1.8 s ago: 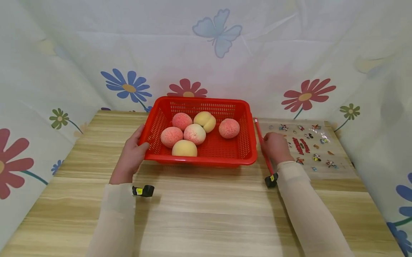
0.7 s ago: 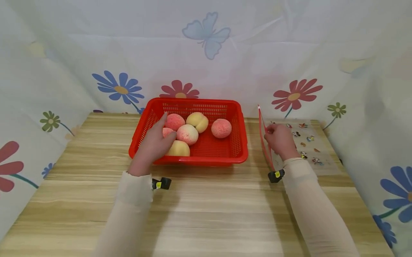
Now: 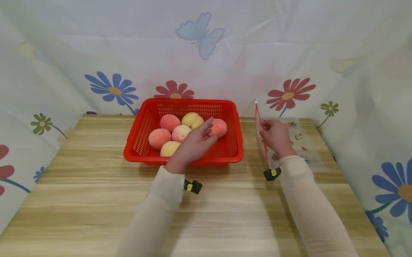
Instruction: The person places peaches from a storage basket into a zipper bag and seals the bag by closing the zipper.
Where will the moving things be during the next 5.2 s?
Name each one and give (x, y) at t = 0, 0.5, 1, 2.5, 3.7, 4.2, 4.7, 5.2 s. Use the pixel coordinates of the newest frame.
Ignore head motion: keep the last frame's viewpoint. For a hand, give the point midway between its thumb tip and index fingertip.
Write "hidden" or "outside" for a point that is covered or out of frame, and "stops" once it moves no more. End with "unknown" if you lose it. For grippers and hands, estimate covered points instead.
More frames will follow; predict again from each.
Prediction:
clear zipper bag with red zip and cartoon prints: (288, 143) (283, 142) (271, 142) (260, 142) (282, 130) (273, 133) (266, 136) (264, 138)
left hand: (212, 127) (223, 129) (233, 127) (240, 122) (237, 125) (237, 124) (232, 123) (233, 125)
right hand: (256, 127) (254, 124) (248, 124) (249, 127) (282, 114) (270, 119) (266, 121) (262, 122)

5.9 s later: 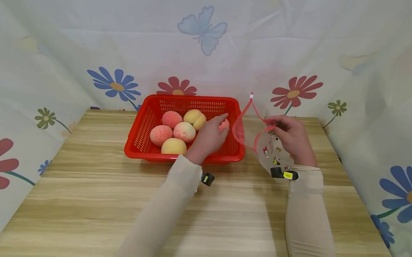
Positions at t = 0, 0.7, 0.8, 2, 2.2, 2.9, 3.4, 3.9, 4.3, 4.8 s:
yellow peach: (174, 148) (174, 148) (174, 148) (179, 147) (180, 146) (180, 144) (184, 139) (202, 131) (214, 126) (229, 121)
left hand: (224, 121) (206, 129) (202, 130) (179, 143) (180, 147) (180, 146) (183, 136) (196, 128) (207, 124) (220, 120)

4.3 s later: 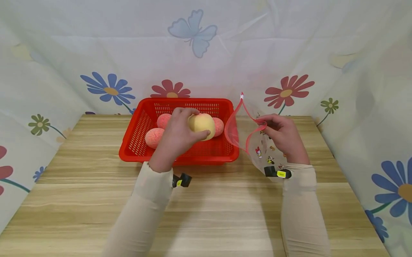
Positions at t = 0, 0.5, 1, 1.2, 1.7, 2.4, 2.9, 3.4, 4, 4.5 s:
clear zipper bag with red zip and cartoon prints: (257, 139) (256, 139) (256, 139) (257, 139) (256, 141) (258, 140) (256, 140) (259, 140) (274, 127) (269, 132)
yellow peach: (203, 127) (216, 122) (231, 125) (234, 126) (238, 129) (240, 129) (254, 146) (257, 142) (264, 140) (281, 152)
left hand: (200, 125) (213, 121) (229, 124) (232, 126) (236, 130) (239, 128) (235, 125) (228, 131) (244, 110) (237, 118)
right hand: (254, 122) (251, 123) (250, 123) (249, 123) (248, 124) (250, 122) (253, 120) (261, 116) (298, 107) (284, 108)

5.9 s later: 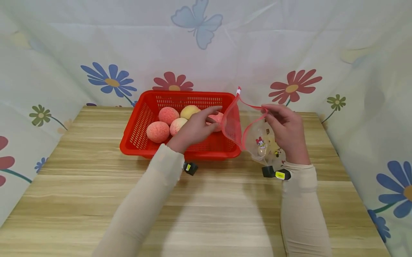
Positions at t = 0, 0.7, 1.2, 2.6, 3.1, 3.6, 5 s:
cream and pink peach: (178, 127) (178, 127) (178, 127) (186, 133) (189, 132) (196, 126) (217, 121)
left hand: (217, 117) (201, 116) (192, 118) (185, 130) (187, 129) (193, 126) (211, 118)

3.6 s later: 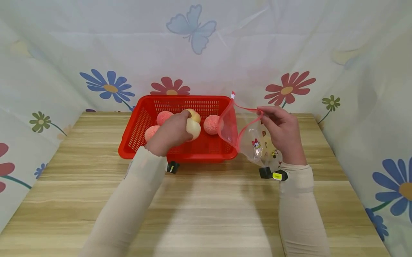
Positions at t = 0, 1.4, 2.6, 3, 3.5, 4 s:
cream and pink peach: (191, 129) (212, 123) (235, 126) (240, 124) (253, 145) (254, 146)
left hand: (190, 129) (207, 121) (230, 123) (228, 117) (212, 112) (197, 111)

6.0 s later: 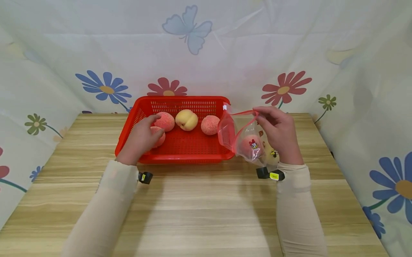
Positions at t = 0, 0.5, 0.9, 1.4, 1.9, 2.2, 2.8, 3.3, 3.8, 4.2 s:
pink peach: (156, 136) (155, 137) (155, 136) (156, 135) (156, 136) (156, 135) (159, 132) (163, 132) (171, 130) (175, 128)
left hand: (159, 124) (156, 127) (157, 132) (160, 137) (157, 137) (156, 136) (158, 131) (162, 130) (168, 129) (172, 129)

